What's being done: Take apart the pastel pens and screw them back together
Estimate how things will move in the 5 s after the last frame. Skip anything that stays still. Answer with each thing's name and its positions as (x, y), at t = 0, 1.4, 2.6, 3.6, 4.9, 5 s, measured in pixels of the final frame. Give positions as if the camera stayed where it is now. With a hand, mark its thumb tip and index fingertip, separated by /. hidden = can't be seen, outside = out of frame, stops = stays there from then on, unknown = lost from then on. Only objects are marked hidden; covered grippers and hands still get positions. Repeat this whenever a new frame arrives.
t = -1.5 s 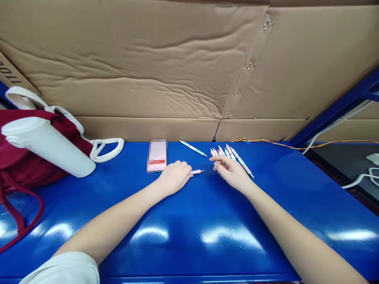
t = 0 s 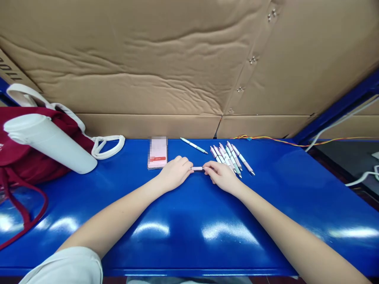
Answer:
left hand: (193, 170)/(190, 169) (189, 174)/(186, 173) (188, 175)/(187, 174) (189, 176)/(187, 177) stops
right hand: (205, 168)/(203, 172) (200, 172)/(199, 175) (200, 174)/(198, 174) (201, 173)/(197, 176) (207, 155)/(208, 154) (205, 153)/(206, 153)

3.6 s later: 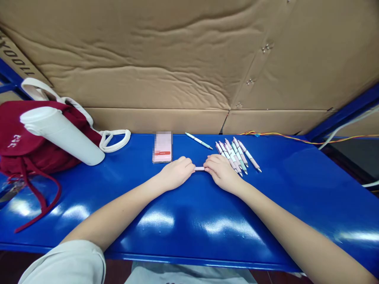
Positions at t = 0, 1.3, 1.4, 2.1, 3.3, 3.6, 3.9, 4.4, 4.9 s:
pink pastel pen: (198, 169) hidden hidden (218, 154) stops
mint green pastel pen: (199, 141) (199, 141) (198, 141) (197, 170) stops
right hand: (205, 168)/(202, 170) (212, 150)/(213, 149) (210, 148)/(211, 149) (207, 169)/(204, 171) (204, 170)/(203, 171) (203, 171)/(203, 170) (205, 171)/(206, 175) (205, 173)/(204, 174) (210, 173)/(210, 173)

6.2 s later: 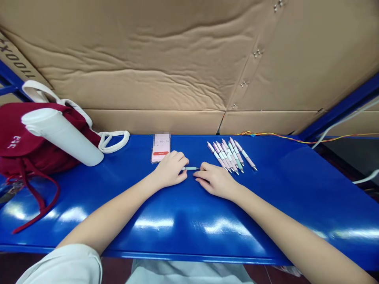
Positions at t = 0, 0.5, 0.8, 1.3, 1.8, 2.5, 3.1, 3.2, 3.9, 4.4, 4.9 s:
metal tip of the green pen: (194, 175) (199, 173) (196, 174) (207, 177) (207, 177) (206, 176) (206, 169) (207, 168) (211, 165) (203, 167) hidden
right hand: (198, 178)/(195, 176) (202, 176)/(200, 171) (200, 173)/(199, 173) (208, 165)/(205, 166) (206, 166)/(203, 168) (211, 174)/(208, 176) (210, 171)/(207, 170) (211, 171)/(208, 169) (211, 167)/(212, 165) (207, 169)/(203, 168) (205, 169)/(203, 168)

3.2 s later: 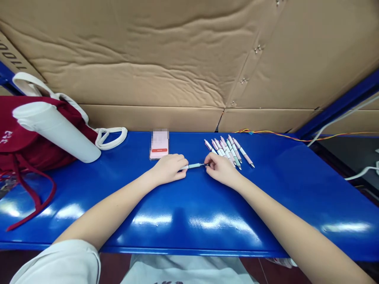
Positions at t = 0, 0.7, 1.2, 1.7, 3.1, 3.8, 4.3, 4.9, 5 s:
right hand: (210, 167)/(207, 166) (210, 164)/(211, 162) (206, 165)/(202, 165) (204, 166)/(202, 165) (203, 167)/(202, 166) (203, 168)/(202, 166) (204, 166)/(201, 166) stops

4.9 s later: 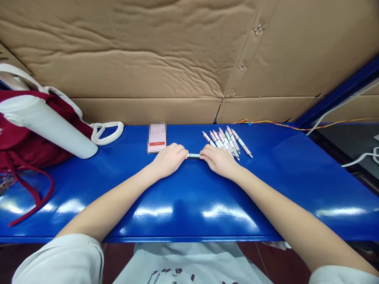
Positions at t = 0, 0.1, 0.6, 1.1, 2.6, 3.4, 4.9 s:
pink pastel pen: (209, 140) (209, 140) (210, 140) (198, 151) (194, 159) (191, 157) (186, 162)
mint green pastel pen: (191, 155) (191, 155) (178, 140) hidden (183, 135) stops
left hand: (188, 156)/(186, 155) (188, 156)/(186, 155) (179, 141)/(175, 142) (194, 151)/(195, 140) (191, 161)/(189, 158) (190, 159)/(187, 160) (182, 163)/(183, 162)
right hand: (201, 156)/(200, 158) (201, 155)/(200, 157) (213, 148)/(217, 147) (204, 154)/(205, 154) (202, 161)/(200, 162) (200, 158)/(196, 158) (196, 164)/(194, 162)

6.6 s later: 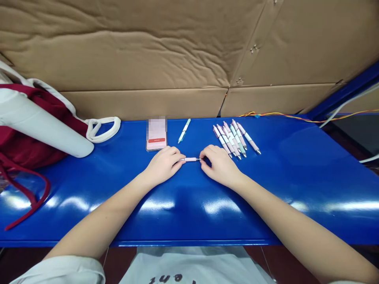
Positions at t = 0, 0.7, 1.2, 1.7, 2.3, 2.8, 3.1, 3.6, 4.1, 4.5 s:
pink pastel pen: (187, 159) (185, 158) (188, 158) (188, 158) (183, 159) (183, 155) (184, 156) (185, 158) (185, 159) (180, 154)
metal tip of the pink pen: (200, 159) (212, 153) (194, 165) (193, 167) (192, 169) (199, 164) stops
left hand: (184, 161)/(186, 159) (182, 159)/(184, 158) (190, 165)/(190, 159) (190, 168)/(190, 167) (179, 162)/(179, 160) (178, 158)/(178, 154) (178, 159)/(179, 156) (180, 160)/(182, 157) (180, 161)/(182, 158) (175, 157)/(177, 154)
right hand: (203, 160)/(200, 160) (218, 153)/(215, 155) (199, 165)/(196, 167) (205, 166)/(202, 167) (196, 167)/(195, 168) (210, 153)/(207, 154) (207, 155)/(204, 157) (204, 158)/(200, 160) (204, 160)/(200, 156) (203, 164)/(197, 165)

